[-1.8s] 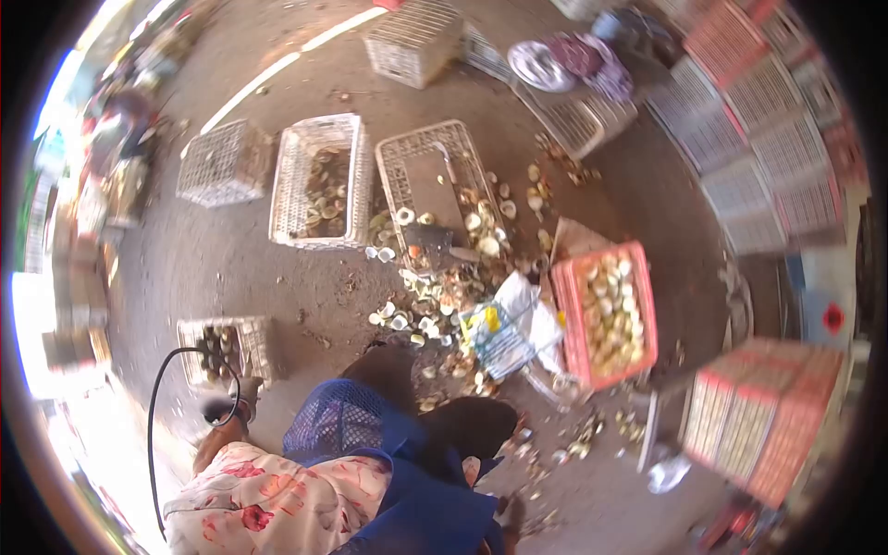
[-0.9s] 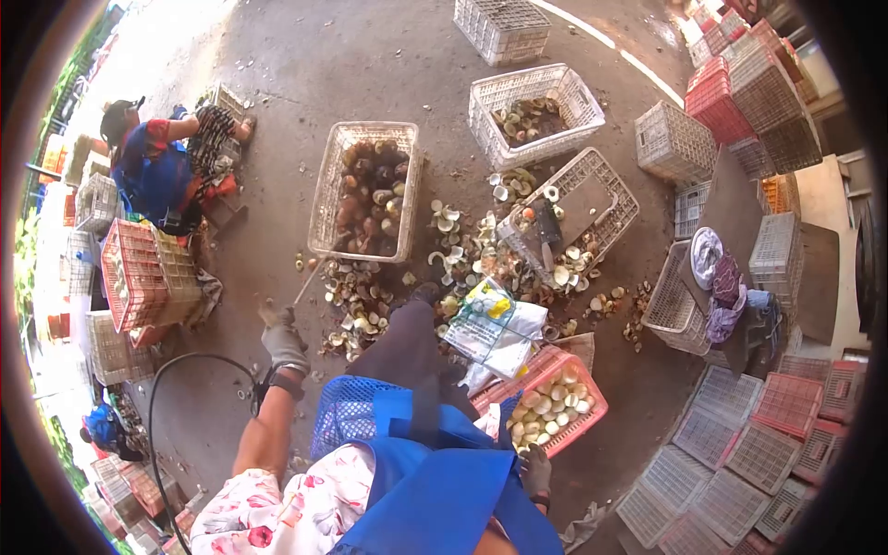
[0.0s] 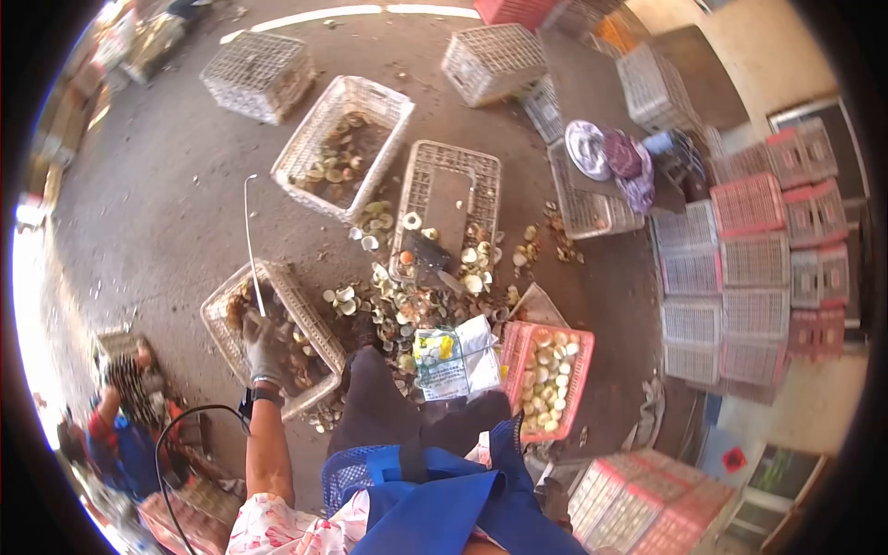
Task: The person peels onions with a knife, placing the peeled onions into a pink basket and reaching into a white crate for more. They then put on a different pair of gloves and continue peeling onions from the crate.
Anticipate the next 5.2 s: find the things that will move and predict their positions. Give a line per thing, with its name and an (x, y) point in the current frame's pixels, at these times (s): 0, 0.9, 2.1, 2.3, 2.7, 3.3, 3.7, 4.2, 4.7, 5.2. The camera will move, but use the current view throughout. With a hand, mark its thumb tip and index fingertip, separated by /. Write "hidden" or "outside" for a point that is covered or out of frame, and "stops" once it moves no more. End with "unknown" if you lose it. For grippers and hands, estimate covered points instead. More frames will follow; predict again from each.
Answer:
metal hook rod with T-handle: (251, 250) (300, 241) stops
white crate of unpeeled onions: (275, 337) (275, 337) (275, 337) (275, 337) (275, 337) (281, 347) (274, 343) (276, 341) (326, 356) (345, 325)
overturned crate with cutting board: (448, 215) (448, 215) (427, 222) (424, 227) stops
broad steel cleaver: (431, 255) (431, 255) (431, 255) (431, 255) (415, 263) (431, 268) (425, 233) stops
left hand: (262, 329)/(255, 322) (376, 256)/(367, 249) (381, 251)/(380, 261) (389, 253)/(380, 266) (465, 318)/(463, 309) (351, 370)/(338, 371) (315, 335)/(307, 334) (310, 328)/(306, 326) (375, 359)/(370, 356) (318, 369)/(304, 368)
right hand: (551, 482)/(546, 478) (513, 237)/(511, 232) (471, 230)/(481, 227) (474, 227)/(482, 223) (442, 279)/(438, 266) (443, 273)/(438, 259) (430, 257)/(432, 260) stops

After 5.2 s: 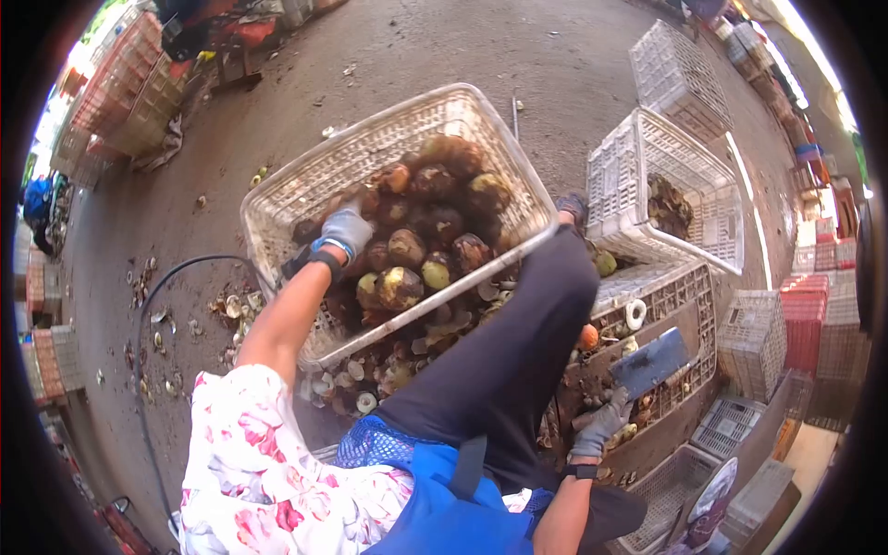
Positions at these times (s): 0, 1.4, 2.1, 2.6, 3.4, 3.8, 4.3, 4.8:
broad steel cleaver: (648, 365) (637, 410) (590, 403) (592, 385) (593, 386) (586, 372) (602, 402) (590, 401)
medium onion: (361, 203) (666, 408) (617, 398) (618, 404) (627, 406) (617, 396) (629, 407) (619, 390)
left hand: (364, 227)/(361, 203) (653, 401)/(652, 390) (590, 410)/(604, 376) (598, 412)/(605, 377) (597, 390)/(645, 371) (607, 400)/(607, 359) (610, 409)/(618, 372) (596, 392)/(605, 365)
right hand: (624, 388)/(615, 388) (608, 455)/(620, 444) (587, 470)/(607, 450) (594, 453)/(613, 432) (593, 441)/(601, 429) (571, 445)/(583, 433) (597, 456)/(606, 445) (590, 469)/(607, 450)

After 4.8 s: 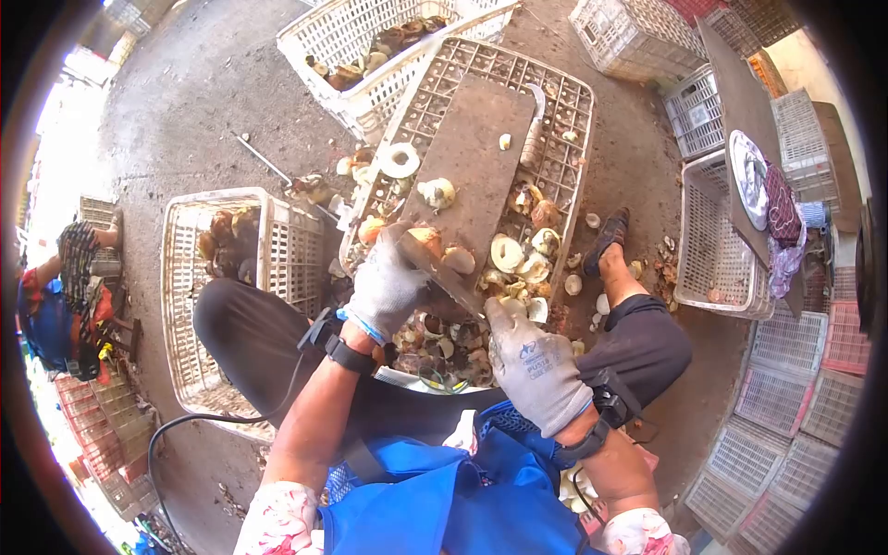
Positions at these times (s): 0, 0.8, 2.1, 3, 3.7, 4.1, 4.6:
broad steel cleaver: (440, 275) (491, 230) (432, 246) (444, 244) (445, 243) (446, 238) (449, 236)
left hand: (431, 264)/(410, 234) (428, 266)/(405, 229) (423, 262)/(411, 220) (424, 274)/(422, 226) (433, 281)/(434, 241) stops
right hand: (498, 342)/(494, 307) (490, 312)/(492, 303) (438, 312)/(450, 308) (448, 308)/(458, 303) (452, 315)/(457, 299) (452, 313)/(458, 300) (454, 304)/(458, 296)

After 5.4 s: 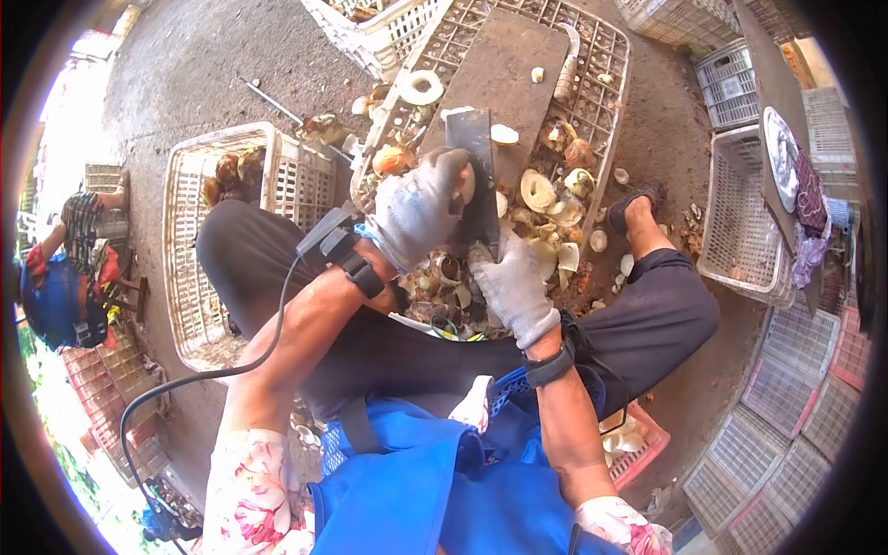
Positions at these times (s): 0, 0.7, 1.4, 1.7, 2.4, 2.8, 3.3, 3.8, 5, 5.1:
broad steel cleaver: (475, 173) (499, 175) (501, 180) (500, 177) (511, 189) (511, 186) (510, 188) (511, 190) (583, 171) (575, 175)
medium onion: (457, 183) (459, 181) (466, 184) (469, 184) (479, 178) (483, 178) (485, 180) (486, 182) (555, 169) (547, 180)
left hand: (456, 191)/(459, 159) (437, 186)/(432, 159) (432, 191)/(437, 161) (434, 192)/(440, 163) (435, 183)/(430, 149) (445, 189)/(441, 168) (444, 189)/(442, 165) (443, 185)/(441, 164) (432, 179)/(434, 175) (433, 181)/(444, 147)
right hand: (472, 249)/(474, 233) (474, 244)/(477, 231) (480, 242)/(482, 238) (483, 240)/(488, 248) (491, 238)/(496, 247) (486, 242)/(491, 248) (486, 243)/(492, 248) (488, 245)/(493, 247) (538, 264)/(500, 234) (529, 277)/(498, 260)

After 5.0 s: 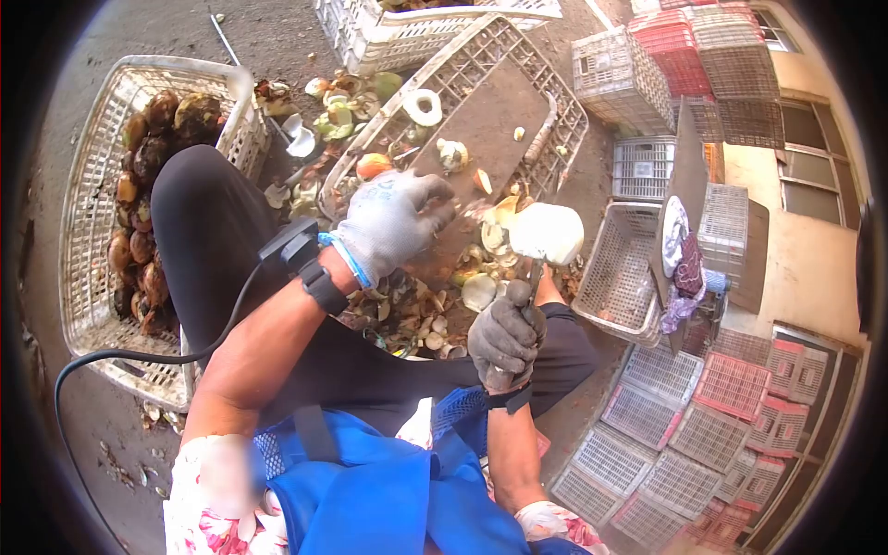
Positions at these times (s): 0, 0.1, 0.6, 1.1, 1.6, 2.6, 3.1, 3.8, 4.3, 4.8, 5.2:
broad steel cleaver: (541, 229) (535, 231) (509, 224) (585, 278) (567, 232) (535, 166) (537, 168) (537, 168) (535, 161) (515, 157) (462, 156)
medium onion: (545, 233) (538, 240) (508, 257) (595, 296) (518, 477) hidden hidden hidden hidden hidden hidden
left hand: (440, 209)/(440, 205) (467, 220)/(478, 191) (462, 254)/(473, 238) (436, 196)/(443, 175) (393, 137)/(386, 117) (192, 163)/(198, 138) (201, 158)/(234, 144) (151, 175)/(185, 128) (139, 340)/(135, 322) (130, 303)/(138, 287) (145, 208)/(139, 189)
right hand: (535, 306)/(521, 282) (529, 315)/(518, 302) (501, 337)/(494, 339) (575, 366)/(571, 380) (506, 504)/(504, 506) (528, 221)/(549, 196) (341, 138)/(341, 118) (309, 161)/(326, 119) (523, 208)/(537, 188) (516, 226)/(505, 220) (459, 206)/(452, 215)

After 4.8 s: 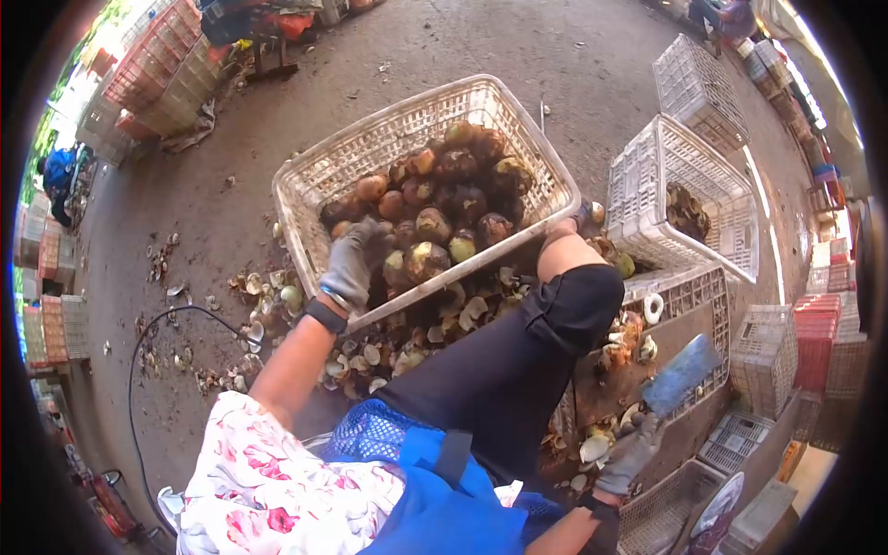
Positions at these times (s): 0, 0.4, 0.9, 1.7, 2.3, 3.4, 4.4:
broad steel cleaver: (680, 376) (651, 355) (651, 355) (672, 414) (629, 414) (645, 386) (635, 411)
large dark-skinned onion: (511, 175) (511, 175) (506, 177) (674, 356) (622, 389) (625, 389) (637, 376)
left hand: (369, 229)/(382, 228) (450, 197)/(453, 179) (513, 189)/(505, 163) (660, 390)/(693, 326) (611, 410)/(631, 368) (614, 410)/(632, 373) (630, 390)/(646, 355)
right hand: (654, 419)/(648, 412) (633, 384)/(622, 387) (628, 385)/(616, 387) (627, 451)/(635, 446) (586, 474)/(612, 461) (616, 440)/(627, 429) (603, 444)/(603, 436)

